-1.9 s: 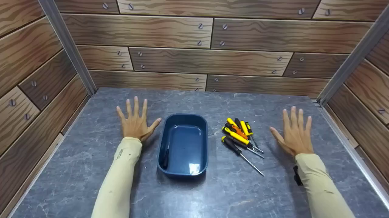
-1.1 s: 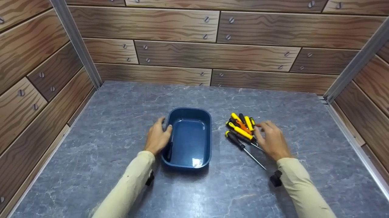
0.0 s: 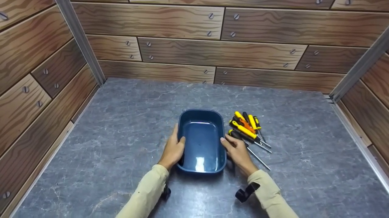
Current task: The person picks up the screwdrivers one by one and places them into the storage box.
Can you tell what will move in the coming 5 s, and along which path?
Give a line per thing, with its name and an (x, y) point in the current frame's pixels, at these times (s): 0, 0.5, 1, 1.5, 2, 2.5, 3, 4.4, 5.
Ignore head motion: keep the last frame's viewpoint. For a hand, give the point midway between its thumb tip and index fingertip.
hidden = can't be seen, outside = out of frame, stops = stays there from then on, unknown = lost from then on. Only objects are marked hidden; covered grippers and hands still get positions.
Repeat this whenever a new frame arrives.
long black screwdriver with yellow cap: (247, 146) (247, 146) (247, 146) (247, 146) (240, 141) (239, 142) (237, 132) (193, 146) (193, 148)
left hand: (186, 131) (193, 141) (200, 159) stops
right hand: (227, 138) (229, 140) (229, 143) (245, 142) (242, 142) (244, 142) (240, 132) (198, 156) (195, 157)

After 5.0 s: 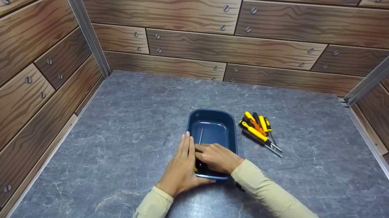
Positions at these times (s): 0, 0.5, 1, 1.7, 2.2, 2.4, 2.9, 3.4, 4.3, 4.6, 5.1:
yellow-handled screwdriver: (262, 137) (262, 137) (262, 137) (262, 137) (262, 136) (261, 136) (261, 135) (258, 127) (210, 151) (205, 157) (204, 158)
right hand: (202, 158) (204, 161) (219, 142) (262, 135) (263, 137) (264, 138) (265, 137) (260, 128) (217, 149) (211, 156) (210, 160)

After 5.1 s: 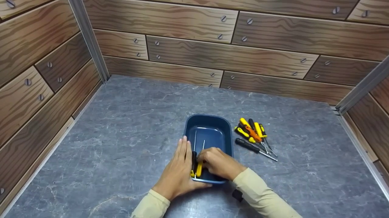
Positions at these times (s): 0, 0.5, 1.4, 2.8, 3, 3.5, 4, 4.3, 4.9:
black-handled screwdriver: (253, 148) (253, 148) (253, 148) (250, 146) (250, 146) (248, 136) (229, 136) (218, 145) (208, 158)
right hand: (206, 165) (205, 165) (218, 149) (254, 148) (253, 148) (251, 138) (235, 137) (223, 145) (214, 162)

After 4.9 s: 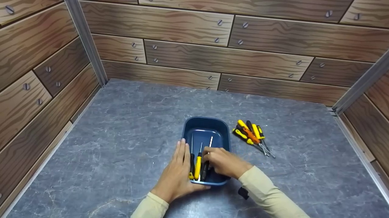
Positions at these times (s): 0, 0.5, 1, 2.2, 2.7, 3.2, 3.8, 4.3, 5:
orange-handled screwdriver: (254, 139) (254, 139) (254, 139) (254, 139) (253, 137) (252, 134) (252, 136) (253, 131) (235, 134)
right hand: (213, 164) (210, 166) (208, 167) (212, 156) (242, 133) (255, 137) (256, 139) (256, 133) (239, 137)

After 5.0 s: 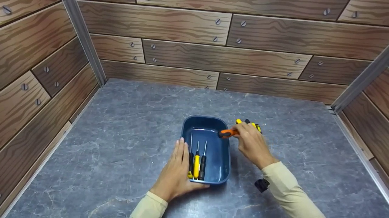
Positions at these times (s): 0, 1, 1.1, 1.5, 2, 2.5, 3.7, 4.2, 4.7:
orange-handled screwdriver: (233, 133) (211, 159) (211, 161) (211, 163) (211, 163) (210, 164) (210, 160) stops
right hand: (238, 135) (219, 159) (219, 160) (219, 162) (217, 164) (216, 165) (248, 138) stops

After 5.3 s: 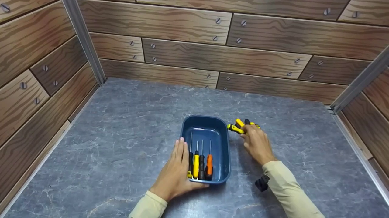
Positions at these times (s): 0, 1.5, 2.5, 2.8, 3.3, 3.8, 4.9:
yellow and black patterned screwdriver: (244, 133) (217, 159) (217, 163) (217, 163) (215, 159) stops
right hand: (246, 135) (224, 160) (222, 165) (222, 165) (221, 154) (248, 119) (244, 134)

